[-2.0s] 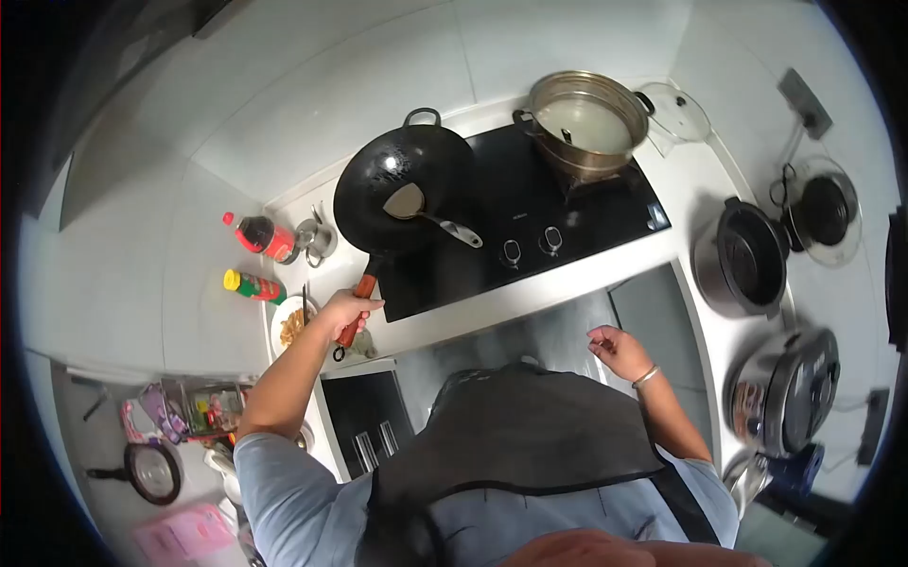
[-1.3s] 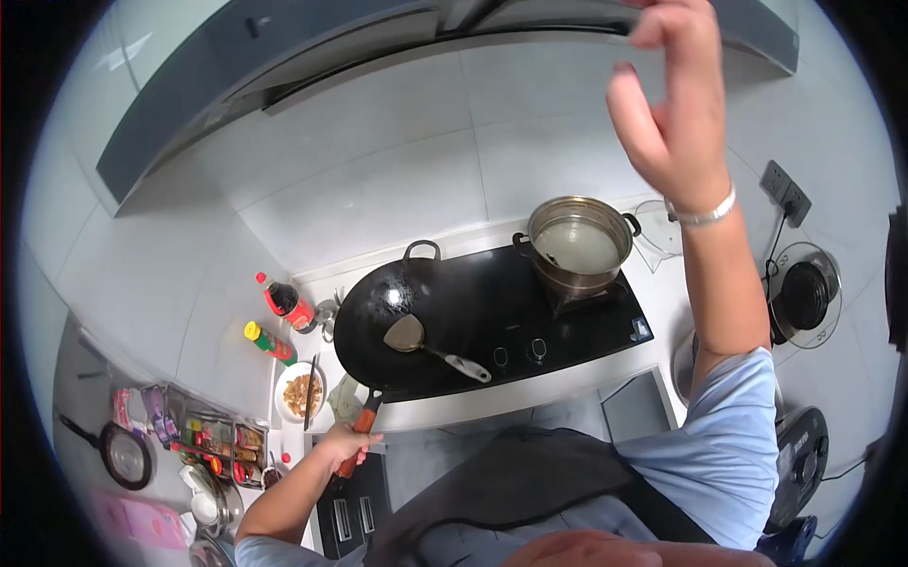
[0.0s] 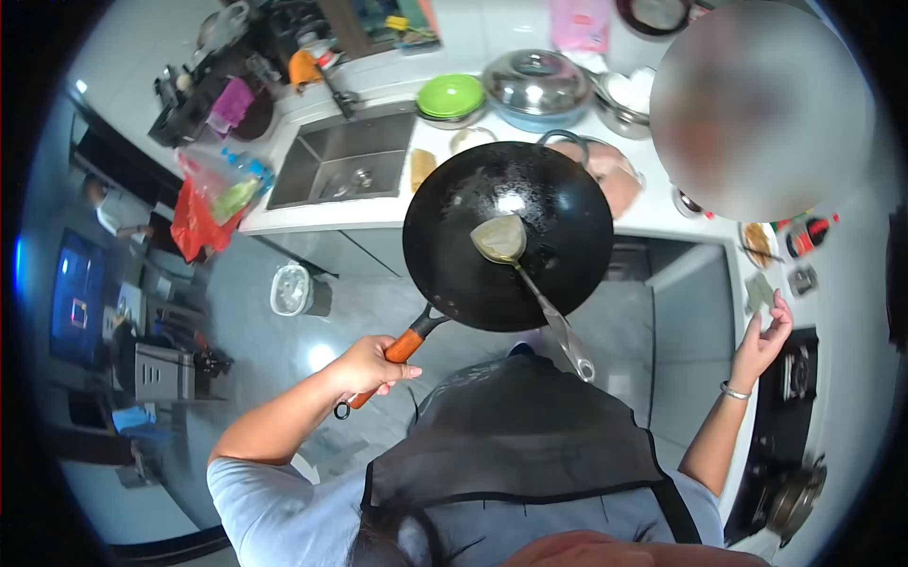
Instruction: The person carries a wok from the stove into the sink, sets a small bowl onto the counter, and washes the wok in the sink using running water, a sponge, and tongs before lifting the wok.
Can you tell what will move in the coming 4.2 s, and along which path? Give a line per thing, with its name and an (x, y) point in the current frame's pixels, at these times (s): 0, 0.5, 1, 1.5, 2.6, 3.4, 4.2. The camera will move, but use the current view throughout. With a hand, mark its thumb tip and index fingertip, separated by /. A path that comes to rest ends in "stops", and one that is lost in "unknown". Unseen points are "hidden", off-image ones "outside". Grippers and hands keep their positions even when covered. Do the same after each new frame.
black wok with wooden handle: (506, 237) (348, 172) (327, 169) (337, 174) stops
yellow sponge: (421, 169) (421, 169) (408, 162) hidden (376, 152) (384, 140) (309, 131)
left hand: (421, 373)/(404, 367) (318, 242)/(312, 247) (294, 214)/(288, 219) (300, 219)/(296, 228) (344, 140)/(346, 145) (309, 168)/(310, 160) (283, 164)/(281, 147)
right hand: (760, 316)/(772, 311) (501, 97)/(500, 80) (399, 172)/(404, 154) (327, 109)/(323, 103) (352, 105)/(358, 99) (391, 169)/(396, 143) (322, 133)/(329, 132)

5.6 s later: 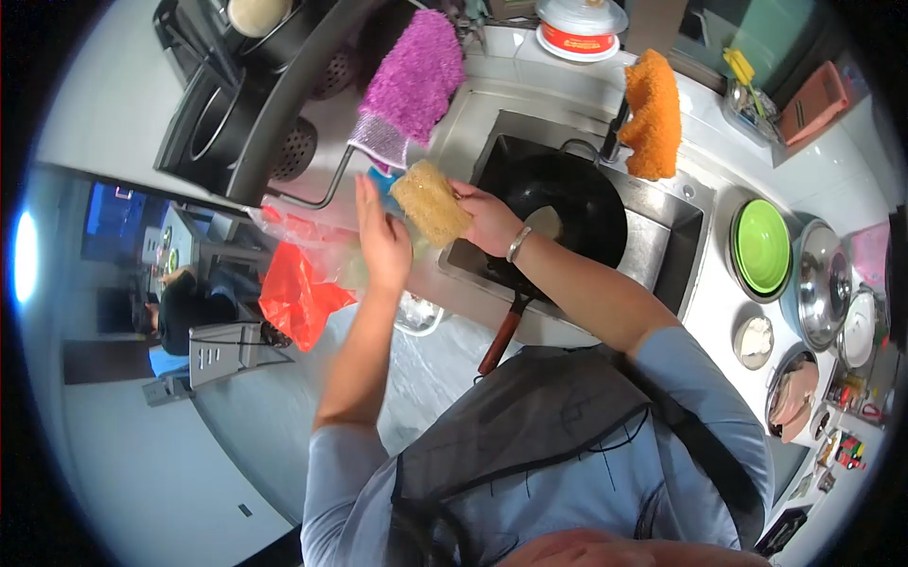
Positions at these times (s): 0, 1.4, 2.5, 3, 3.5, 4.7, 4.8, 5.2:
metal spatula: (545, 227) (545, 227) hidden hidden hidden (572, 257) (573, 259) (533, 279)
yellow sponge: (430, 201) (558, 212) hidden hidden (655, 305) (599, 212) (594, 211) (561, 199)
small bowl of rice: (755, 340) (713, 447) outside outside outside hidden hidden hidden
left hand: (391, 209)/(370, 177) (553, 207)/(552, 202) (684, 393)/(682, 379) (689, 383)/(685, 371) (651, 288)/(659, 283) (619, 290)/(626, 296) (620, 284)/(628, 291) (538, 291)/(542, 303)
right hand: (450, 205)/(432, 188) (697, 461)/(696, 455) outside outside outside (608, 213)/(611, 208) (597, 211)/(606, 203) (565, 217)/(571, 192)

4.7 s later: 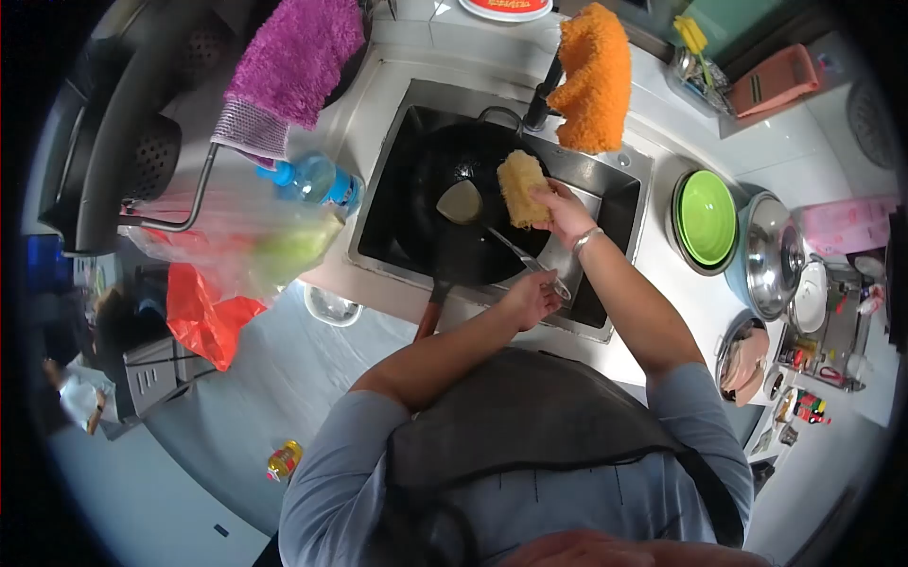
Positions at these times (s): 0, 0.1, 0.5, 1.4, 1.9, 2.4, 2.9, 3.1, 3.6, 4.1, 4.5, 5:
metal spatula: (495, 232) (497, 233) (457, 251) (447, 244) (450, 222) (449, 230) (456, 235) (474, 215) (442, 242) (443, 235) (439, 239) (436, 242)
yellow sponge: (524, 189) (518, 187) (479, 175) (471, 210) (437, 247) (454, 201) (481, 188) (454, 224) (481, 191) (484, 163) (484, 165) (470, 186)
left hand: (549, 271)/(558, 277) (550, 265)/(560, 271) (458, 281)/(463, 295) (424, 278)/(424, 290) (429, 263)/(437, 273) (436, 266)/(430, 274) (444, 266)/(426, 271) (443, 269)/(426, 271) (406, 294)/(393, 295) stops
right hand: (534, 189)/(537, 182) (521, 187)/(531, 177) (484, 193)/(491, 165) (470, 211)/(467, 203) (445, 251)/(436, 227) (460, 224)/(456, 202) (489, 212)/(478, 192) (474, 236)/(456, 218) (491, 205)/(491, 183) (486, 187)/(489, 165) (486, 189)/(484, 166) (476, 210)/(470, 180)

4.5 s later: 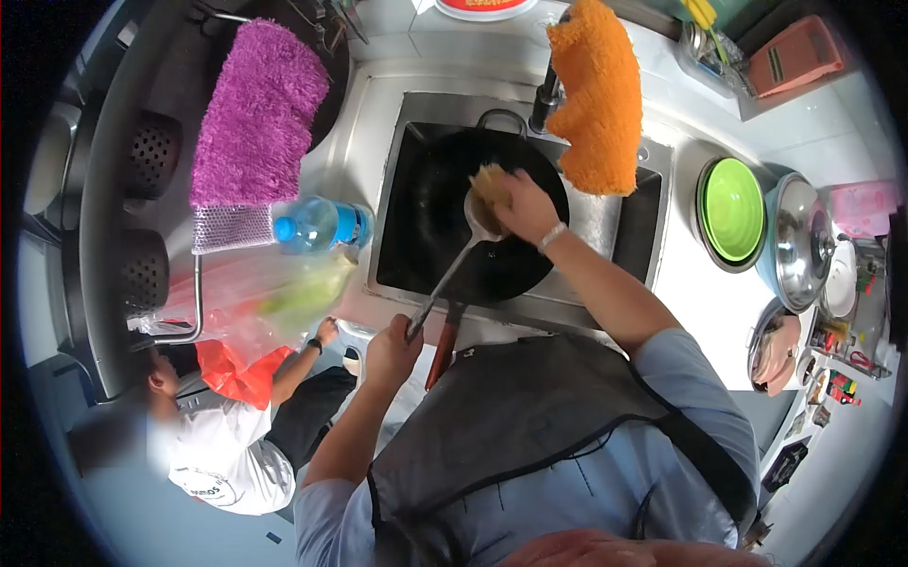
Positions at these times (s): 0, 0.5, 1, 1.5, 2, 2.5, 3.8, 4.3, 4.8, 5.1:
metal spatula: (455, 262) (453, 265) (452, 254) (453, 269) (443, 267) (469, 272) (459, 229) (462, 255) (445, 266) (406, 260)
yellow sponge: (491, 186) (477, 214) (503, 191) (474, 216) (516, 194) (484, 192) (462, 263) (499, 210) (481, 229) (484, 201)
left hand: (419, 329)/(407, 330) (422, 330)/(411, 331) (427, 330)/(415, 333) (425, 329)/(413, 332) (436, 324)/(427, 338) (458, 321)/(445, 335) (451, 302)/(438, 316) (460, 313)/(446, 328) (447, 322)/(437, 339) (437, 330)/(437, 343)
right hand: (496, 212)/(490, 187) (486, 240)/(476, 209) (509, 219)/(504, 195) (487, 235)/(479, 208) (520, 203)/(522, 182) (497, 219)/(480, 204) (481, 267)/(466, 243) (503, 230)/(495, 216) (492, 243)/(481, 222) (491, 222)/(483, 210)

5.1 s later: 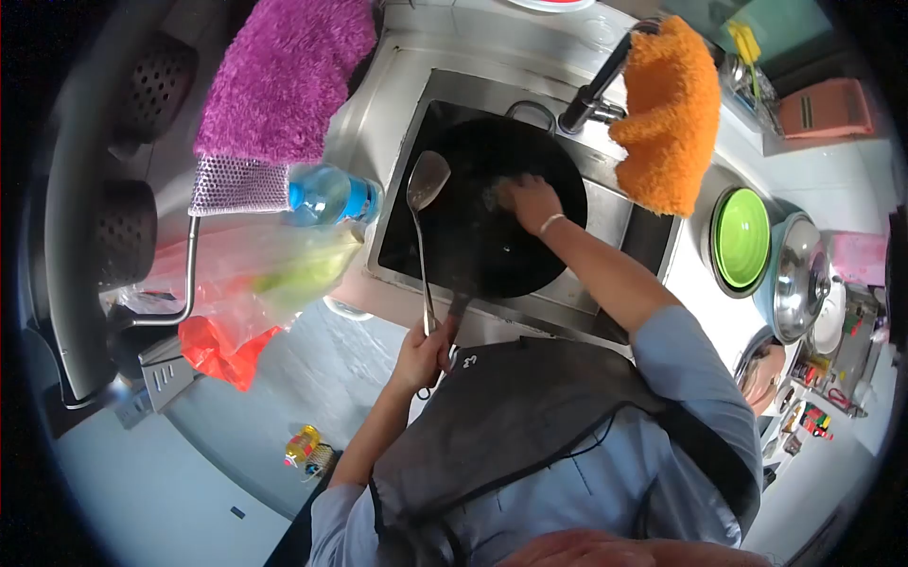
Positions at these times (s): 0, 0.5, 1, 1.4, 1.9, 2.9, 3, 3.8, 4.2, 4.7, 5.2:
metal spatula: (420, 245) (402, 237) (401, 226) (403, 220) stops
yellow sponge: (502, 193) (464, 158) (454, 157) (522, 170) (513, 230) (458, 189) (450, 223) (496, 139) (437, 257) (426, 168) (527, 156)
left hand: (445, 323)/(444, 337) (431, 322)/(432, 329) (429, 315)/(429, 323) (430, 314)/(429, 322) (428, 314)/(428, 320) (429, 312)/(428, 320) (428, 312)/(427, 320) (423, 312)/(423, 318) (423, 311)/(424, 318) stops
right hand: (507, 215)/(500, 202) (477, 188)/(470, 163) (468, 182)/(463, 156) (525, 186)/(520, 168) (514, 235)/(515, 229) (460, 201)/(463, 194) (460, 222)/(459, 214) (501, 146)/(508, 137) (449, 265)/(442, 248) (435, 179)/(434, 163) (525, 180)/(527, 170)

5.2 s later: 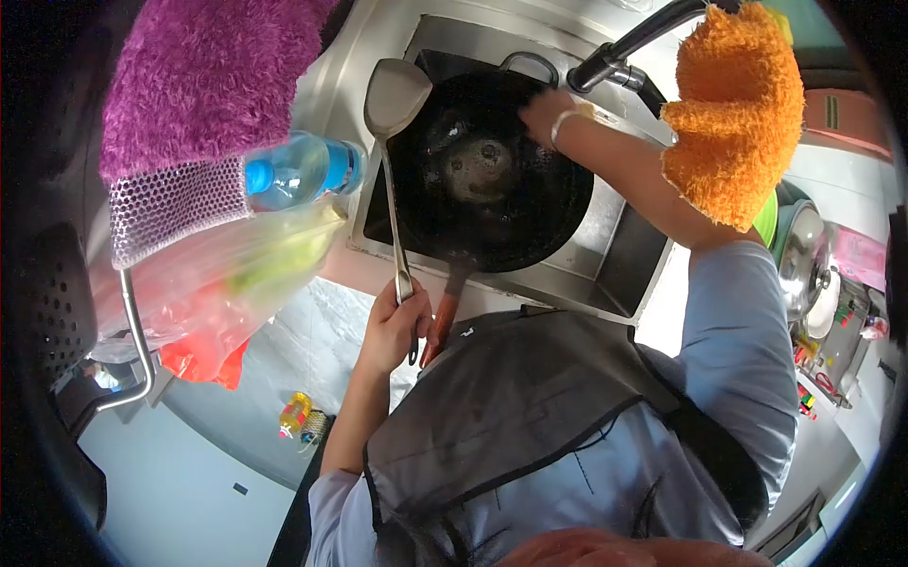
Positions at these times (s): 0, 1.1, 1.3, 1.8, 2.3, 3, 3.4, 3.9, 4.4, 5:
metal spatula: (390, 187) (395, 181) (401, 184) (403, 178) (399, 184) (398, 189) (404, 196) (400, 197) (399, 212) (435, 216)
yellow sponge: (532, 113) (438, 180) (491, 165) (475, 203) (425, 173) (444, 233) (431, 174) (532, 202) (501, 107) (555, 182)
left hand: (421, 293)/(421, 299) (425, 289)/(423, 298) (428, 289)/(427, 298) (429, 288)/(432, 294) (426, 291)/(428, 298) (424, 291)/(426, 300) (427, 295)/(431, 302) (425, 297)/(426, 304) (417, 299)/(418, 311) (444, 296)/(441, 316)
right hand: (530, 140)/(531, 128) (460, 180)/(453, 166) (490, 169)/(488, 156) (490, 195)/(489, 182) (441, 185)/(436, 170) (456, 237)/(445, 215) (450, 173)/(444, 153) (502, 175)/(494, 166) (506, 127)/(504, 108) (560, 199)/(557, 170)

